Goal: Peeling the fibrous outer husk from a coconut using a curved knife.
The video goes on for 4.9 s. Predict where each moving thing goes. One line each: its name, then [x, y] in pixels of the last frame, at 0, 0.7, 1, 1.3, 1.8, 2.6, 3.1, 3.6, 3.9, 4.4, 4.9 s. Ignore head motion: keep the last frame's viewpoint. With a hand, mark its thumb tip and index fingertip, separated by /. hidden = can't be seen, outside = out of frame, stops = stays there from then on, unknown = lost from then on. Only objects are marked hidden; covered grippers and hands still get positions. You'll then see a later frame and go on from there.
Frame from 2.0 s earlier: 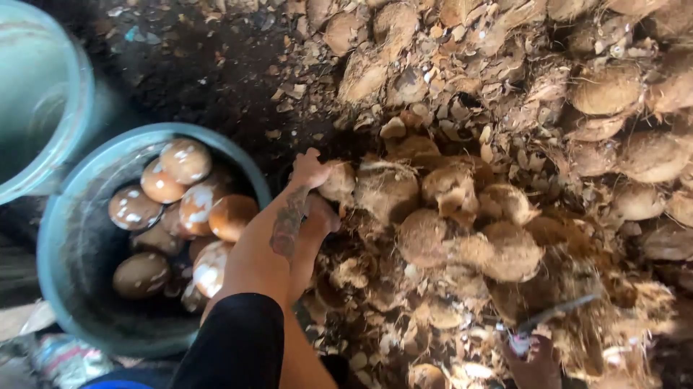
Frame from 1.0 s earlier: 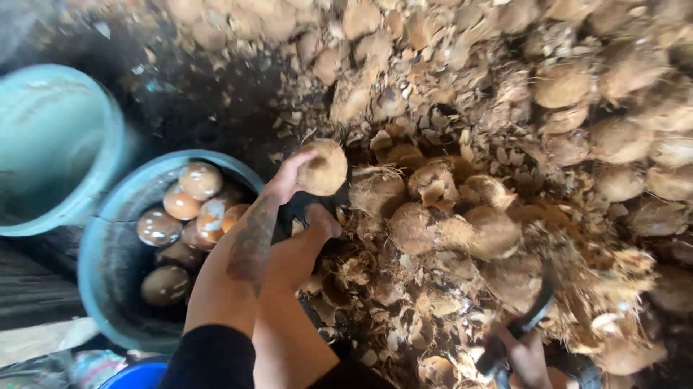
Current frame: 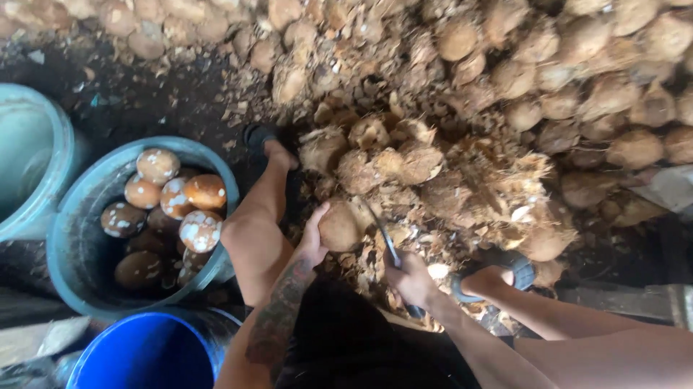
round brown coconut: [342, 225] [340, 226] [329, 225] [350, 234] [359, 235] [346, 233] [338, 223] stops
curved knife: [388, 244] [419, 259] [393, 253] [393, 233] [417, 239] [425, 234] [398, 262] [405, 267] [396, 284] [408, 284] [443, 296]
left hand: [329, 203]/[337, 208] [317, 203]/[329, 208] [300, 207]/[319, 203] [335, 210]/[348, 207] [338, 212]/[352, 210] [331, 210]/[339, 211] [307, 203]/[333, 198] [319, 210]/[339, 207] [327, 208]/[345, 207] [330, 208]/[347, 210] [328, 205]/[333, 207]
right hand: [387, 274]/[389, 283] [385, 271]/[379, 274] [384, 277]/[381, 274] [366, 230]/[378, 233] [388, 233]/[403, 236] [390, 285]/[392, 275] [381, 306]/[379, 315] [398, 294]/[397, 296] [387, 298]/[383, 293] [392, 281]/[399, 320] [395, 303]/[389, 301]

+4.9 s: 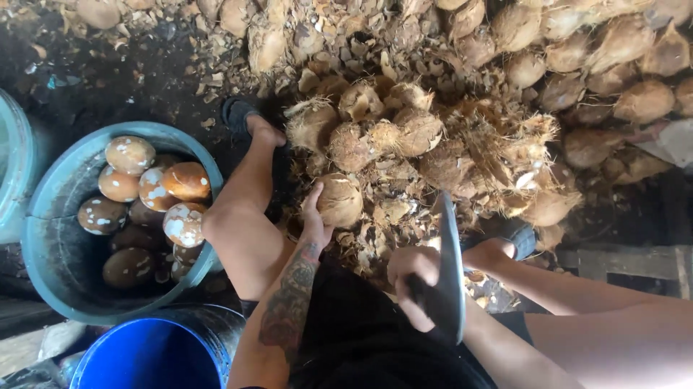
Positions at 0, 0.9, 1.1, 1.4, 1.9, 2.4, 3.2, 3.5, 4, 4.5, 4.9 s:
curved knife: [448, 276] [384, 244] [381, 240] [389, 245] [396, 241] [385, 247] [396, 229] [402, 267] [462, 262] [434, 248] [403, 243]
left hand: [321, 181]/[326, 182] [327, 187]/[328, 185] [315, 177]/[331, 179] [322, 183]/[334, 177] [308, 179]/[327, 175] [320, 183]/[333, 184] [305, 178]/[330, 179] [319, 180]/[333, 182] [319, 184]/[333, 185] [321, 183]/[338, 181] [292, 186]/[318, 173]
right hand: [399, 285]/[392, 284] [389, 276]/[389, 281] [378, 273]/[374, 266] [376, 329]/[395, 328] [393, 273]/[394, 273] [387, 281]/[384, 283] [396, 270]/[391, 262] [389, 279]/[387, 256] [405, 283]/[408, 284] [407, 282]/[404, 268] [402, 272]/[399, 278]

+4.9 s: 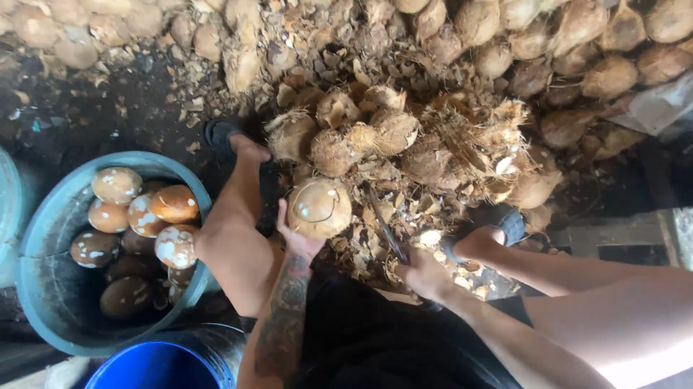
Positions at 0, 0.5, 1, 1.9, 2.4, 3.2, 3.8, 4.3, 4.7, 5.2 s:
curved knife: [394, 243] [399, 248] [387, 247] [384, 246] [381, 244] [400, 242] [397, 251] [374, 242] [426, 237] [391, 223]
left hand: [279, 200]/[304, 185] [306, 196]/[320, 191] [303, 199]/[314, 186] [305, 199]/[315, 189] [304, 198]/[312, 190] [281, 193]/[302, 177] [296, 198]/[312, 183] [306, 186]/[313, 184] [297, 197]/[319, 193] [285, 199]/[306, 192]
right hand: [396, 272]/[395, 278] [403, 270]/[405, 278] [386, 272]/[390, 271] [386, 276]/[392, 292] [396, 273]/[384, 254] [401, 274]/[401, 273] [401, 282]/[402, 288] [372, 279]/[381, 279] [392, 270]/[393, 275] [395, 258]/[402, 271]

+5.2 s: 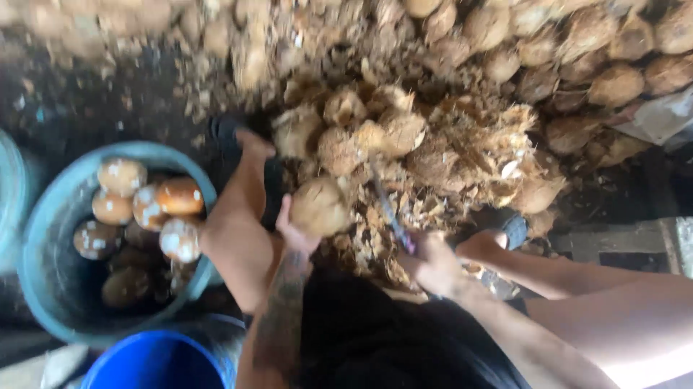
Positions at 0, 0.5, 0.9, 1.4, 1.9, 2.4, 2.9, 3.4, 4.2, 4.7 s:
round brown coconut: [321, 206] [326, 209] [329, 211] [325, 211] [319, 210] [323, 205] [313, 200] [323, 207] [321, 225] [329, 225]
curved knife: [394, 221] [384, 247] [455, 259] [480, 247] [389, 220] [371, 245] [397, 267] [402, 251] [398, 248] [374, 255]
left hand: [287, 196]/[308, 189] [293, 195]/[319, 188] [305, 187]/[320, 190] [298, 192]/[322, 191] [285, 185]/[310, 183] [293, 192]/[311, 188] [280, 194]/[296, 182] [294, 190]/[309, 185] [287, 199]/[300, 196] [306, 202]/[314, 203]
right hand: [397, 256]/[404, 270] [388, 281]/[393, 288] [395, 284]/[397, 279] [404, 267]/[404, 289] [392, 260]/[394, 258] [380, 283]/[383, 288] [378, 280]/[375, 269] [393, 278]/[398, 277] [406, 279]/[412, 283] [400, 296]/[402, 296]

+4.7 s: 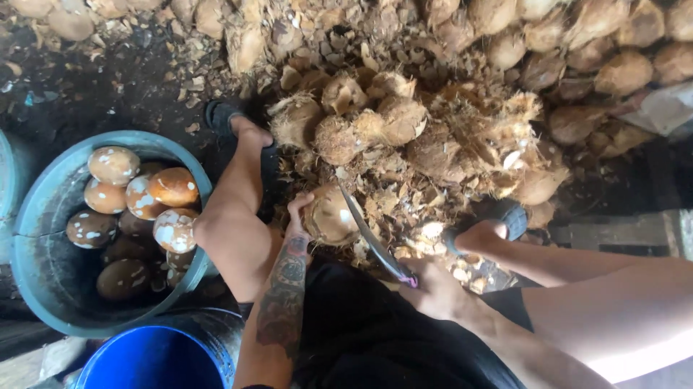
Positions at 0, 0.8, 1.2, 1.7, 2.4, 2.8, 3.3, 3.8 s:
round brown coconut: [330, 214] [322, 201] [326, 196] [334, 196] [318, 195] [323, 193] [316, 191] [333, 195]
curved knife: [376, 246] [393, 242] [475, 274] [385, 228] [459, 227] [374, 238] [389, 238] [397, 262]
left hand: [306, 191]/[315, 191] [286, 203]/[321, 181] [308, 185]/[317, 183] [314, 186]/[322, 173] [287, 186]/[301, 179] [292, 185]/[310, 175] [281, 184]/[302, 169] [316, 181]/[325, 177]
right hand: [401, 288]/[403, 287] [405, 279]/[407, 276] [389, 270]/[400, 279] [382, 263]/[385, 258] [388, 264]/[390, 237] [380, 276]/[382, 276] [380, 263]/[383, 256] [368, 274]/[371, 266]

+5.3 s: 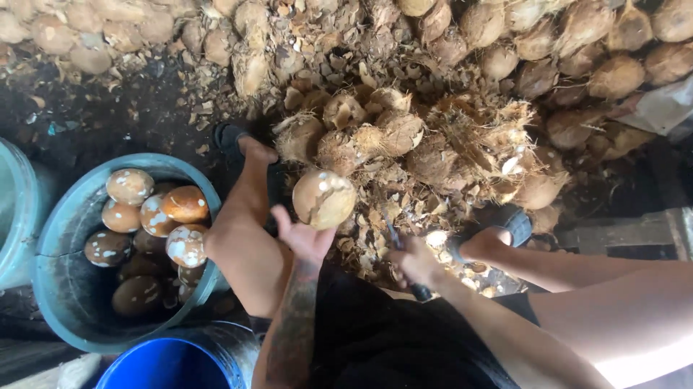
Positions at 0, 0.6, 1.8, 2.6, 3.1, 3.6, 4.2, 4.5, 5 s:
round brown coconut: [324, 199] [337, 211] [333, 215] [333, 211] [337, 216] [323, 213] [327, 213] stops
curved knife: [396, 241] [408, 251] [386, 251] [388, 236] [396, 245] [398, 261] [414, 279] [453, 235] [412, 238]
left hand: [274, 199]/[311, 177] [315, 192]/[332, 192] [314, 198]/[324, 196] [304, 194]/[325, 193] [308, 198]/[327, 200] [294, 197]/[315, 191] [301, 193]/[320, 190] [310, 192]/[323, 193] [309, 192]/[327, 194]
right hand: [388, 257]/[389, 264] [400, 265]/[406, 258] [390, 276]/[398, 294] [398, 268]/[402, 266] [400, 279]/[403, 284] [396, 278]/[400, 281] [407, 273]/[405, 280] [404, 264]/[403, 260] [396, 275]/[404, 268]

